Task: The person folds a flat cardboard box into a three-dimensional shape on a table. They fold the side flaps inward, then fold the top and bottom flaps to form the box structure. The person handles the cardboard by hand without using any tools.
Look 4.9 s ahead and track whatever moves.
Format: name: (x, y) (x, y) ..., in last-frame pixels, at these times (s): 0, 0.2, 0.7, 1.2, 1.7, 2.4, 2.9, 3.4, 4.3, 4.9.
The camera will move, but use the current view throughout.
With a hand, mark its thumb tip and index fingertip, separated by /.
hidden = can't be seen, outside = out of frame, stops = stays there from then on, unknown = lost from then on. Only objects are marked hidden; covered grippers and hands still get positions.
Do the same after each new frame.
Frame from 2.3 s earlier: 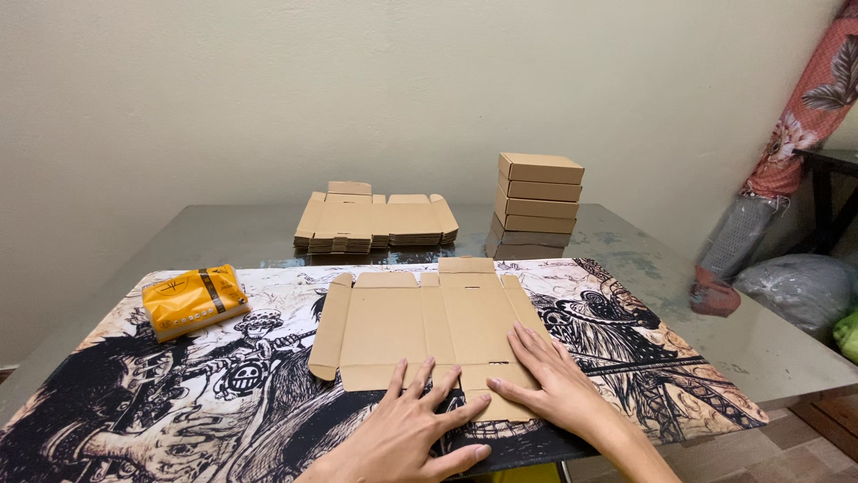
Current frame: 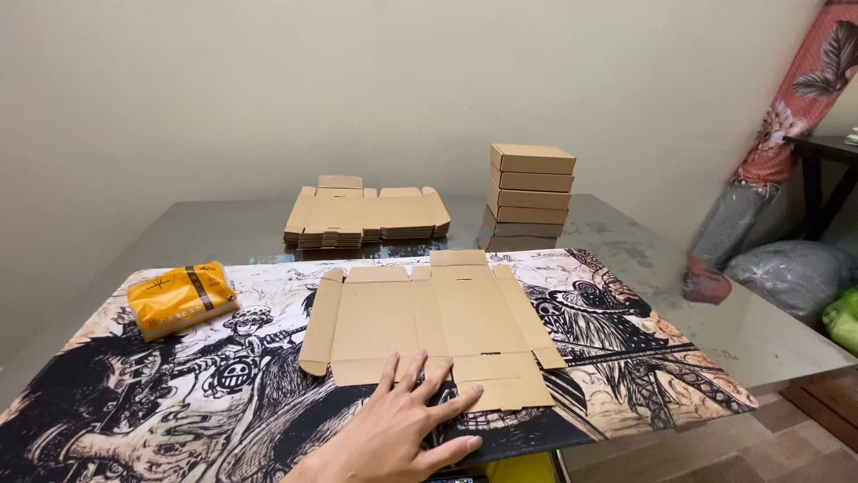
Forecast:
flat brown cardboard box blank: (424, 327) (424, 327) (424, 327) (424, 327) (424, 327) (424, 327) (426, 327) (428, 326) (441, 277) (420, 246)
left hand: (478, 449)/(485, 394) (477, 449)/(485, 396) (476, 451)/(485, 394) (478, 451)/(486, 397) (453, 406)/(459, 351) (249, 353)/(316, 319) (302, 342)/(327, 322) (309, 343)/(336, 325) (286, 277)/(286, 262) (280, 253)/(253, 237)

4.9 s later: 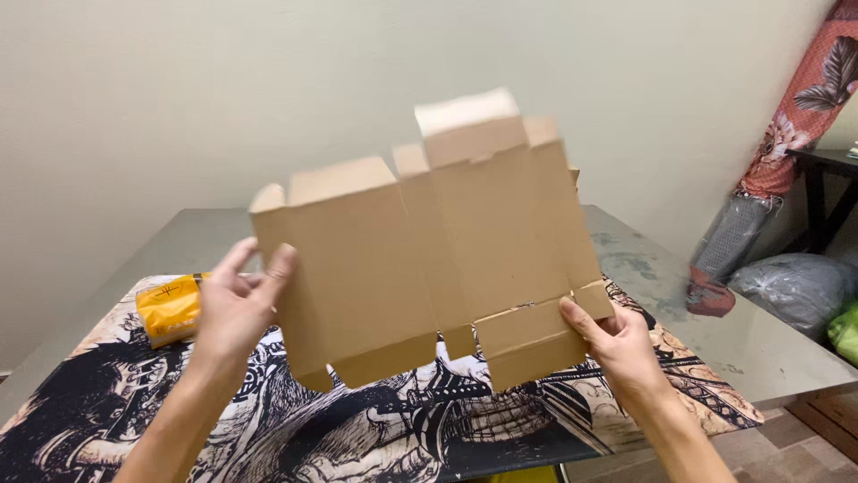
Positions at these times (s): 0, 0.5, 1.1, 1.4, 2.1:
flat brown cardboard box blank: (426, 255) (437, 315) (422, 334) stops
left hand: (288, 260)/(262, 244) (356, 344)/(330, 301) (386, 357)/(391, 318) (447, 420)/(464, 384) (451, 420)/(464, 379)
right hand: (569, 313)/(561, 306) (557, 335)/(559, 331) (537, 357)/(535, 343) (538, 355)/(539, 355) (516, 375)/(514, 370)

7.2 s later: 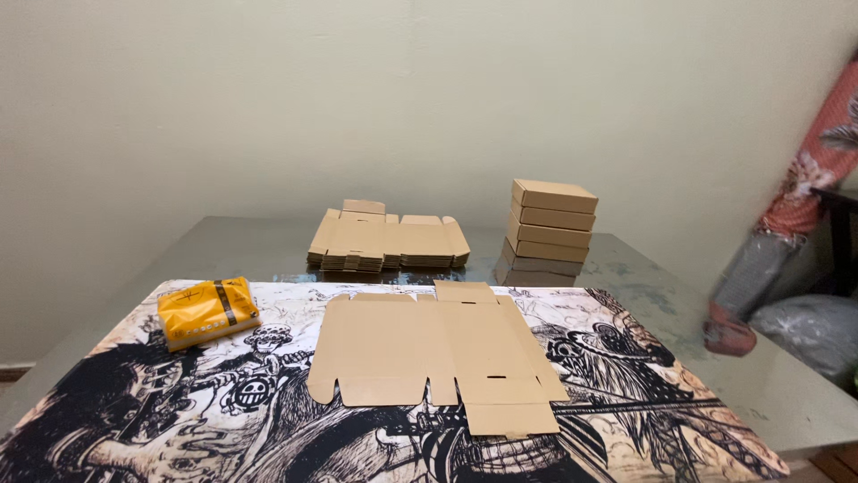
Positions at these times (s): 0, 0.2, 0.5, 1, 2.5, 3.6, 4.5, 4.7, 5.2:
flat brown cardboard box blank: (429, 349) (429, 349) (429, 349) (432, 336) (441, 327) (473, 331) (493, 332) (493, 332) (509, 335)
left hand: (619, 434)/(587, 413) (721, 361)/(683, 345) (719, 335)/(686, 325) (456, 400)/(456, 367) (443, 400)/(439, 359) (451, 415)/(448, 372) (445, 398)/(432, 392) (446, 399)/(434, 389) (448, 410)/(455, 388)

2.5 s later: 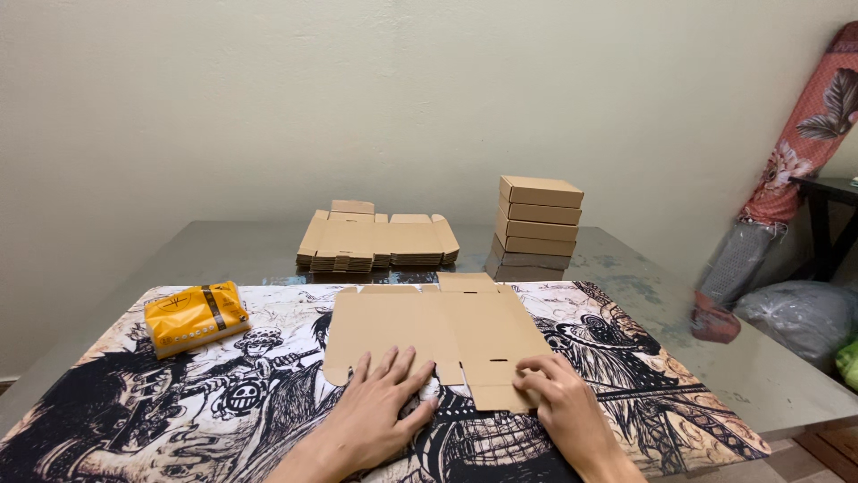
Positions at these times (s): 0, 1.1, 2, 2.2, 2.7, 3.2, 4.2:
flat brown cardboard box blank: (436, 335) (467, 339) (488, 340) (488, 340) (504, 343) (504, 344) (499, 352)
left hand: (438, 408)/(435, 367) (447, 424)/(443, 380) (441, 407)/(428, 401) (442, 407)/(430, 398) (444, 418)/(450, 396) (442, 413)/(445, 399) (455, 427)/(455, 411)
right hand: (528, 396)/(520, 396) (518, 390)/(510, 375) (526, 387)/(517, 378) (530, 390)/(516, 375) (538, 393)/(520, 379) (518, 391)/(506, 383) (498, 408)/(495, 389)

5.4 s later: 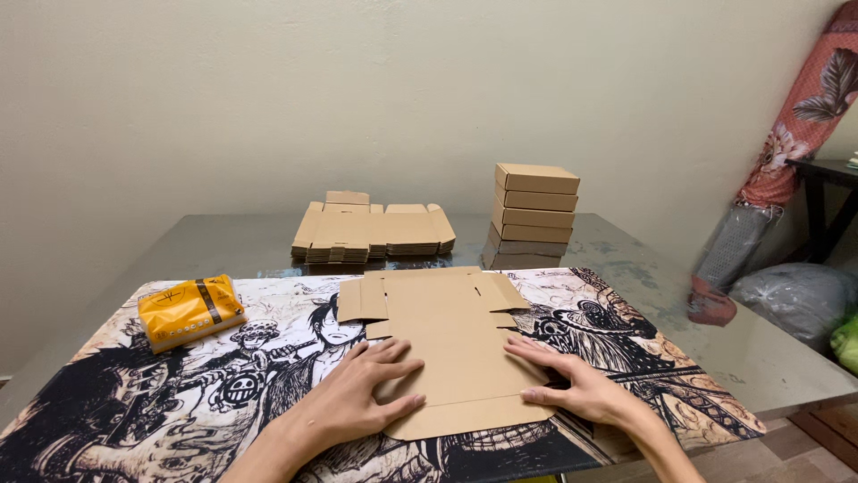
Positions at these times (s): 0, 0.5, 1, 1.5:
left hand: (425, 408)/(425, 368) (427, 419)/(418, 359) (425, 436)/(419, 364) (434, 434)/(420, 362)
right hand: (523, 403)/(506, 354) (529, 411)/(506, 353) (520, 393)/(506, 350) (507, 396)/(505, 347)

